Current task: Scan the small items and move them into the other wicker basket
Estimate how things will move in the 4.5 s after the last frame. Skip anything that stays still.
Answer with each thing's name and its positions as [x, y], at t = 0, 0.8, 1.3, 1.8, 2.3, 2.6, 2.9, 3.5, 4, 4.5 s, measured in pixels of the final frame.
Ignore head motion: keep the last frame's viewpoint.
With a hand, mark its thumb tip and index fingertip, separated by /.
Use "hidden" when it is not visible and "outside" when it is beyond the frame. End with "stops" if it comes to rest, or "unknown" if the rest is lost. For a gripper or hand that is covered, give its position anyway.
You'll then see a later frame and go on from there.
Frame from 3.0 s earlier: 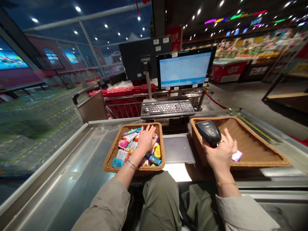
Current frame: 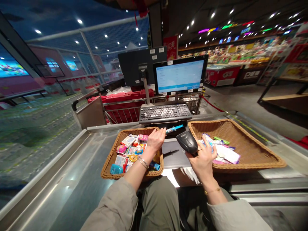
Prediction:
black handheld barcode scanner: [187, 142] [187, 143] [193, 141] [219, 141] [237, 144] [244, 146] [249, 147] [235, 142] [205, 136] [191, 136]
slim blue stick pack: [174, 128] [179, 127] [183, 126] [197, 128] [206, 138] [219, 139] [215, 147] [213, 161] stops
left hand: [163, 134]/[166, 129] [167, 133]/[170, 128] [171, 132]/[173, 127] [182, 130]/[185, 127] [192, 134]/[196, 132] [202, 135]/[209, 132] [204, 136]/[210, 128] [197, 147]/[196, 133] [162, 145]/[161, 134] [146, 143]/[145, 135]
right hand: [188, 150]/[189, 143] [189, 150]/[189, 145] [193, 148]/[196, 142] [214, 147]/[220, 144] [229, 149]/[236, 149] [234, 150]/[241, 150] [239, 152]/[247, 152] [227, 147]/[233, 146] [201, 143]/[205, 140] [188, 142]/[192, 138]

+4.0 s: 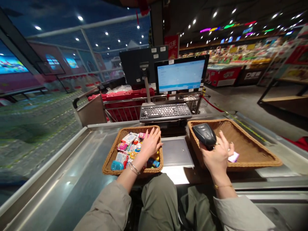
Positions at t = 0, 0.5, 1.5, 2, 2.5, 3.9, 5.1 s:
black handheld barcode scanner: [205, 135] [190, 134] [190, 137] [190, 138] [190, 138] [188, 139] [211, 136]
flat pink box: [142, 135] [142, 135] [150, 139] [151, 140] [152, 133] [171, 128] [184, 128]
left hand: [162, 143]/[161, 132] [146, 141]/[145, 133] [148, 143]/[146, 136] [150, 147]/[146, 139] [147, 136]/[148, 129] [167, 135]/[166, 123] [178, 132]/[178, 121]
right hand: [200, 141]/[204, 139] [188, 140]/[191, 137] [187, 142]/[191, 140] [187, 143]/[191, 140] [188, 143]/[191, 140] [189, 146]/[190, 139] [205, 142]/[211, 138]

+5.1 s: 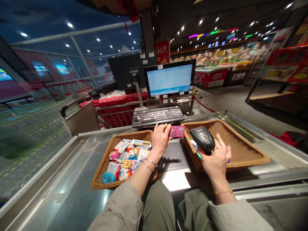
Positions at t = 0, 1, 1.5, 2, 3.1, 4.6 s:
black handheld barcode scanner: [203, 139] [243, 143] [228, 141] [201, 135] [181, 138] [181, 141]
flat pink box: [177, 132] [207, 144] [210, 150] stops
left hand: [171, 136]/[170, 125] [203, 138]/[200, 126] [194, 147]/[191, 134] [166, 146]/[162, 136] [136, 142]/[137, 142] [134, 143]/[136, 142]
right hand: [197, 145]/[203, 141] [234, 148]/[242, 147] [220, 146]/[228, 144] [195, 142]/[201, 141] [179, 145]/[182, 141] [180, 147]/[182, 142]

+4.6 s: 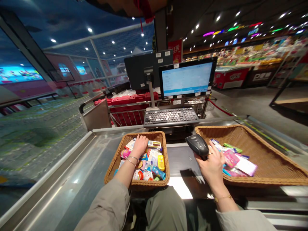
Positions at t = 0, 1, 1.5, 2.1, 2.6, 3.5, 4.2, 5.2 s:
black handheld barcode scanner: [197, 146] [193, 147] [189, 149] [189, 149] [190, 150] [236, 148] [273, 158] [231, 147]
slim white and brown box: [154, 144] [171, 134] [177, 135] [179, 135] [181, 135] [208, 136] [229, 147] hidden
left hand: [145, 142]/[147, 142] [158, 136]/[163, 130] [165, 137]/[168, 130] [167, 138]/[171, 131] [168, 137]/[172, 130] [190, 136]/[193, 129] [209, 140]/[215, 132] [183, 148]/[185, 138]
right hand: [196, 152]/[199, 146] [194, 154]/[195, 149] [194, 156]/[193, 152] [193, 157]/[191, 152] [195, 157]/[193, 153] [228, 156]/[237, 152] [260, 162]/[269, 162] [224, 155]/[231, 151]

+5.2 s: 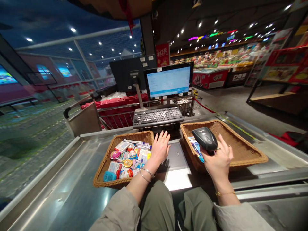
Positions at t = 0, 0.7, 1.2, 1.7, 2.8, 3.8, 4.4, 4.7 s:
black handheld barcode scanner: [205, 139] [179, 138] [176, 141] [177, 142] [178, 142] [174, 145] [170, 148] [170, 148]
white and orange candy egg: [133, 155] [135, 154] [136, 153] [136, 154] [135, 155] [150, 140] [155, 138] [156, 137]
left hand: [169, 145]/[170, 135] [145, 149]/[145, 140] [138, 155]/[134, 151] [138, 158]/[135, 150] [135, 162]/[132, 155] [151, 147]/[148, 136] [157, 145]/[153, 135] [158, 144]/[155, 134]
right hand: [200, 146]/[205, 142] [177, 145]/[180, 141] [176, 148]/[178, 143] [177, 148]/[179, 143] [177, 148]/[179, 143] [175, 151]/[175, 145] [174, 154]/[172, 149] [175, 155]/[172, 149]

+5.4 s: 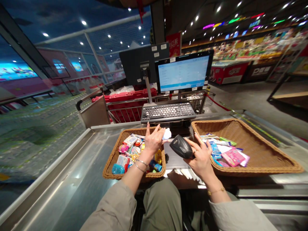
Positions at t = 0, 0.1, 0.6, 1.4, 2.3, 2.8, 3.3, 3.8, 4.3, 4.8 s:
black handheld barcode scanner: [181, 146] [181, 146] [183, 147] [215, 143] [255, 149] [229, 144] [203, 139] [190, 136] [189, 138] [189, 139]
white and orange candy egg: [167, 133] [166, 133] [168, 133] [190, 134] [217, 153] stops
left hand: [166, 137]/[167, 130] [166, 137]/[167, 130] [168, 138]/[168, 129] [191, 140]/[191, 130] [207, 140]/[212, 129] [192, 145]/[193, 133] [163, 142]/[163, 132] [143, 139]/[143, 131] [137, 137]/[138, 131] [135, 138]/[137, 137]
right hand: [186, 154]/[184, 148] [186, 154]/[183, 148] [187, 153]/[184, 148] [212, 151]/[218, 143] [244, 154]/[253, 154] [222, 150]/[230, 146] [199, 146]/[204, 142] [188, 144]/[191, 139] [188, 146]/[190, 141] [188, 146]/[190, 141]

